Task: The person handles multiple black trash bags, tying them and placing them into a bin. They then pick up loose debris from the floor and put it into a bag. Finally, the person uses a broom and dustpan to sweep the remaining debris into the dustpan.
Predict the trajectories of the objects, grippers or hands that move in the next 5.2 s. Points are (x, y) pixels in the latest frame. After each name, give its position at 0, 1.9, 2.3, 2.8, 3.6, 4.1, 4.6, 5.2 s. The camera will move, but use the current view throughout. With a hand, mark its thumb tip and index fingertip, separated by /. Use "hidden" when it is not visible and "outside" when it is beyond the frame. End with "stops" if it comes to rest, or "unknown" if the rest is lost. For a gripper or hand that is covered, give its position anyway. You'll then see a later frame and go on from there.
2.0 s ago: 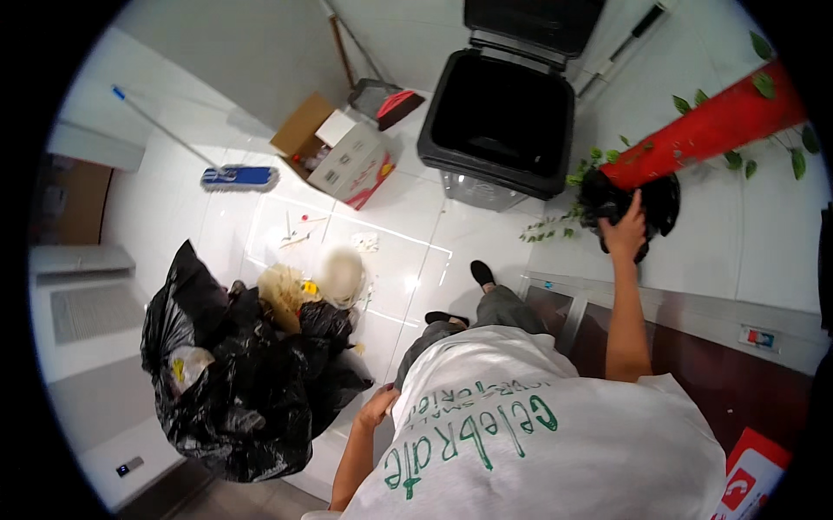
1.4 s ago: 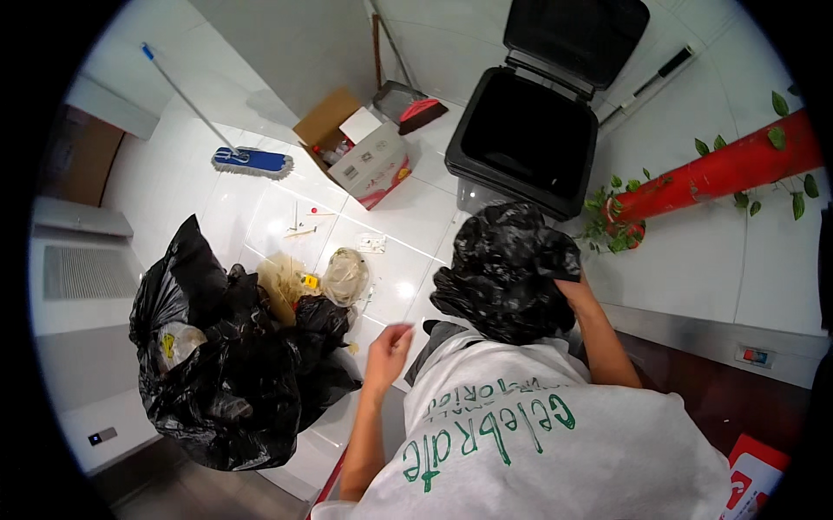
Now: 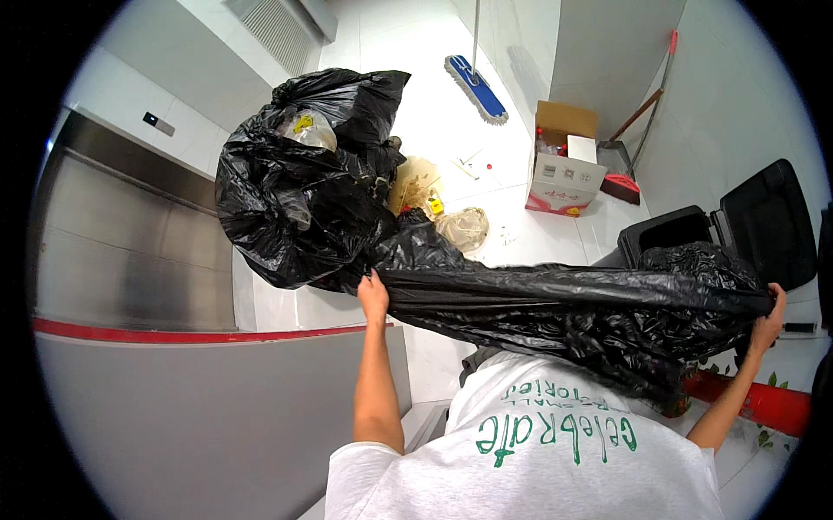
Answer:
black trash bag: (501, 307) (418, 299) (457, 252) (526, 222) (635, 282) (614, 292) (586, 270) (548, 291)
bundle of black trash bags: (696, 305) (636, 334) (717, 322) (781, 406) (649, 375) (682, 413) (654, 420) (691, 404)
left hand: (375, 268)/(377, 279) (337, 291)/(335, 287) (351, 244)/(344, 218) (459, 168)/(462, 147) (621, 369)/(632, 367) (600, 207)/(605, 207) (560, 248)/(567, 238) (530, 266)/(539, 263)
right hand: (768, 306)/(774, 285) (682, 344)/(682, 326) (725, 393)/(735, 374) (712, 460)/(714, 472) (601, 411)/(625, 371) (698, 409)/(709, 419) (679, 406)/(688, 407) (591, 290)/(592, 278)

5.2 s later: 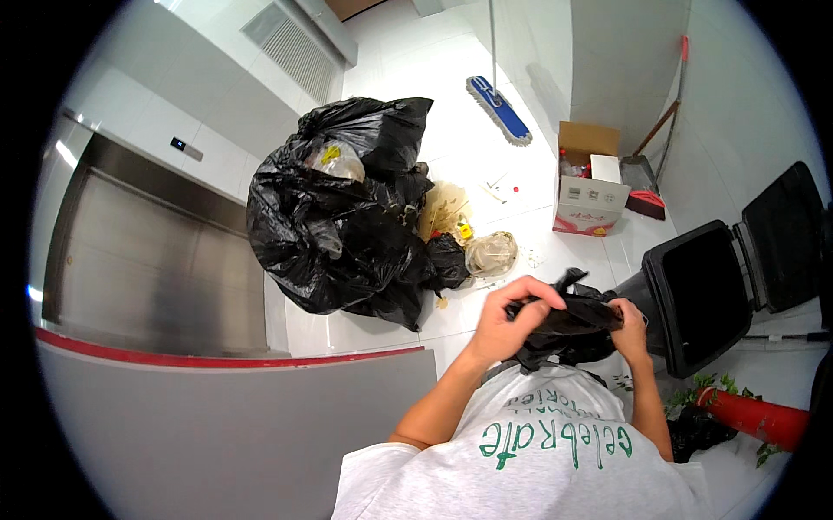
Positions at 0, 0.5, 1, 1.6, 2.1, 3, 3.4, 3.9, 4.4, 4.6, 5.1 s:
black trash bag: (568, 325) (507, 325) (548, 333) (535, 310) (537, 315) (548, 325) (541, 306) (545, 307) (549, 310) (545, 310) (512, 310)
left hand: (546, 309)/(554, 307) (393, 301)/(389, 287) (549, 331)/(556, 317) (488, 284)/(498, 280) (496, 294)/(499, 294) (485, 279)/(495, 270) (502, 270)/(515, 282) (528, 275)/(536, 277) (527, 270)/(537, 287) (530, 272)/(539, 285) (567, 349)/(558, 338)
right hand: (612, 319)/(613, 307) (687, 322)/(693, 323) (605, 327)/(607, 316) (584, 304)/(578, 312) (591, 308)/(583, 313) (645, 318)/(641, 304) (579, 323)/(575, 319) (587, 313)/(580, 314) (581, 312)/(572, 313) (577, 309)/(570, 311) (563, 330)/(564, 325)

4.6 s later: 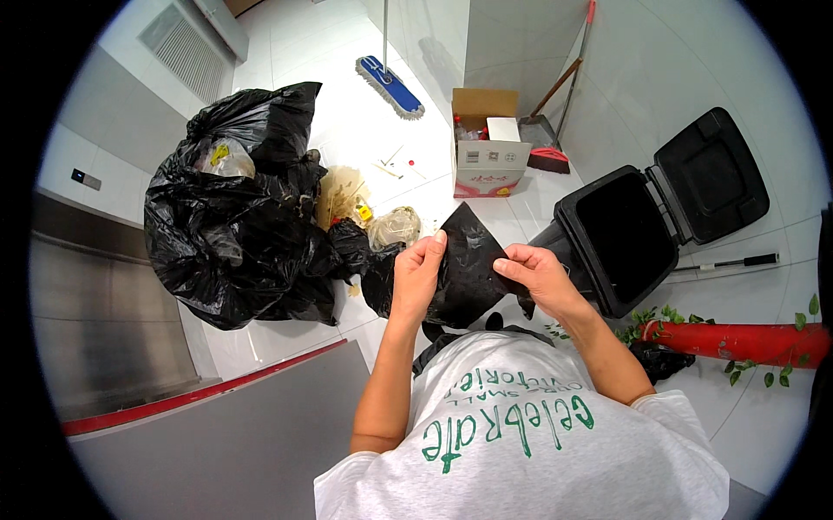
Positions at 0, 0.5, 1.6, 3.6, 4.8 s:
black trash bag: (465, 273) (427, 280) (483, 271) (569, 271) (616, 241)
left hand: (440, 235)/(452, 248) (497, 310)/(484, 300) (484, 288)/(481, 284) (551, 245)/(548, 244) (626, 252)/(630, 246)
right hand: (500, 265)/(492, 269) (489, 291)/(488, 286) (512, 281)/(509, 277) (642, 297)/(628, 298) (593, 277)/(596, 280)

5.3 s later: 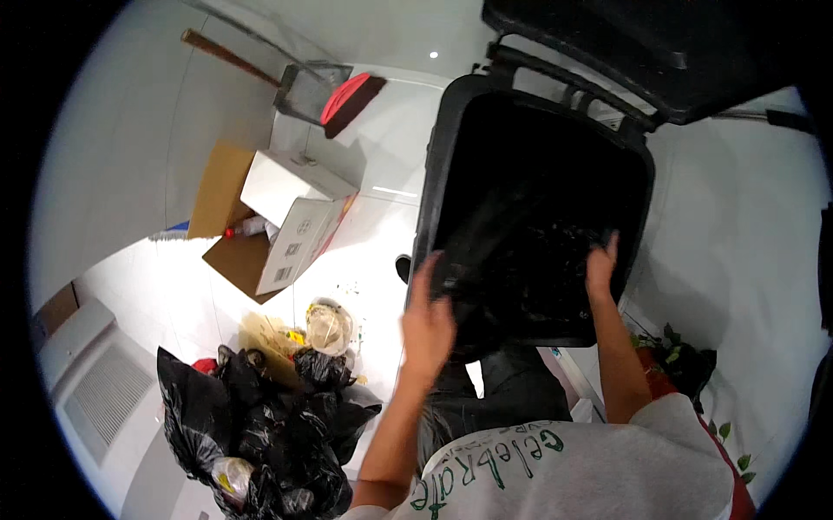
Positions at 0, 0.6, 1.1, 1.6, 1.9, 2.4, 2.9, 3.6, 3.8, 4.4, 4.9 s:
black trash bag: (521, 266) (461, 260) (517, 255) (533, 213) (526, 204) (509, 216) (530, 213) (503, 234) (501, 225) (517, 229) (489, 219)
left hand: (439, 297)/(431, 258) (269, 287)/(254, 257) (433, 138)/(429, 113) (431, 70)/(426, 82) (454, 49)/(450, 58) (437, 76)/(440, 82) (391, 155)/(382, 157) (524, 393)/(530, 387) (498, 393)/(508, 383) (422, 290)/(408, 278) (438, 316)/(406, 293)
right hand: (605, 257)/(622, 238) (573, 231)/(597, 215) (643, 203)/(636, 197) (655, 156)/(648, 159) (638, 138)/(635, 134) (633, 148)/(617, 145) (660, 187)/(637, 192) (615, 313)/(618, 307) (599, 322)/(595, 323) (529, 284)/(525, 273) (486, 231)/(486, 224)

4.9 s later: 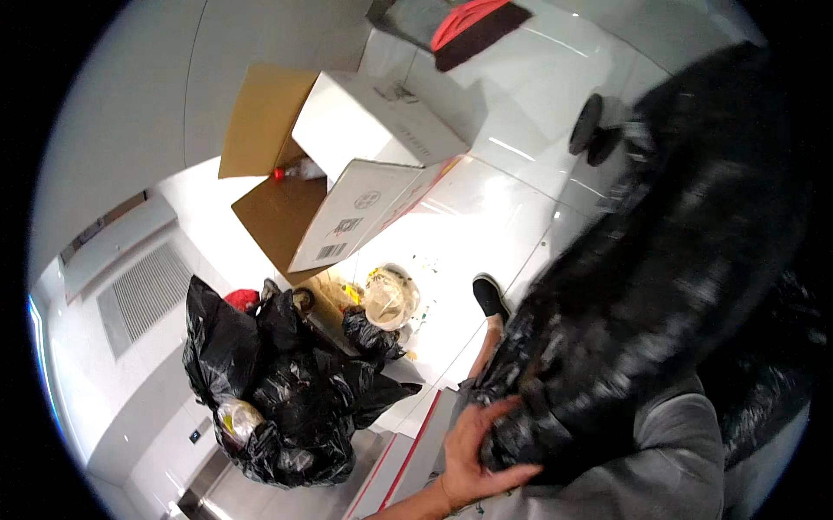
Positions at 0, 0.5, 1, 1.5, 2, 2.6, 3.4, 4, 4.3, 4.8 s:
black trash bag: (651, 273) (693, 310) (678, 320) (684, 305) (695, 332) (692, 352) (697, 355) (681, 387) (683, 380) (663, 397)
left hand: (537, 459)/(505, 399) (509, 366)/(524, 344) (418, 307)/(414, 291) (499, 368)/(499, 361) (527, 404)/(533, 356) (522, 355)/(545, 353) (527, 394)/(545, 375) (523, 387)/(531, 388) (527, 377)/(514, 382) (531, 366)/(515, 390)
right hand: (622, 260)/(624, 249) (658, 366)/(661, 348) (656, 474)/(655, 434) (522, 335)/(534, 322) (528, 353)/(532, 336) (525, 392)/(519, 385) (563, 410)/(570, 399) (501, 338)/(490, 319) (466, 423)/(454, 406) (522, 346)/(471, 338)

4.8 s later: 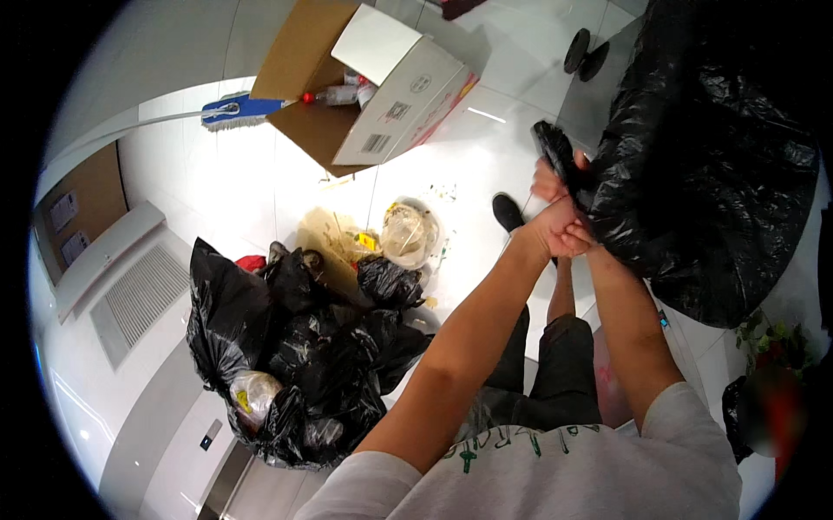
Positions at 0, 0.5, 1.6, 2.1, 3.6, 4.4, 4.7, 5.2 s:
left hand: (592, 192)/(587, 212) (591, 218)/(589, 211) (595, 217)/(589, 200) (588, 217)/(586, 208) (583, 216)/(584, 199) (574, 216)/(577, 199) (578, 220)/(578, 213) (540, 198)/(547, 189)
right hand: (587, 150)/(544, 152) (606, 233)/(611, 220) (600, 227)/(596, 215) (595, 216)/(586, 217) (588, 221)/(602, 207) (579, 221)/(584, 212) (572, 215)/(566, 216) (560, 280)/(561, 267)

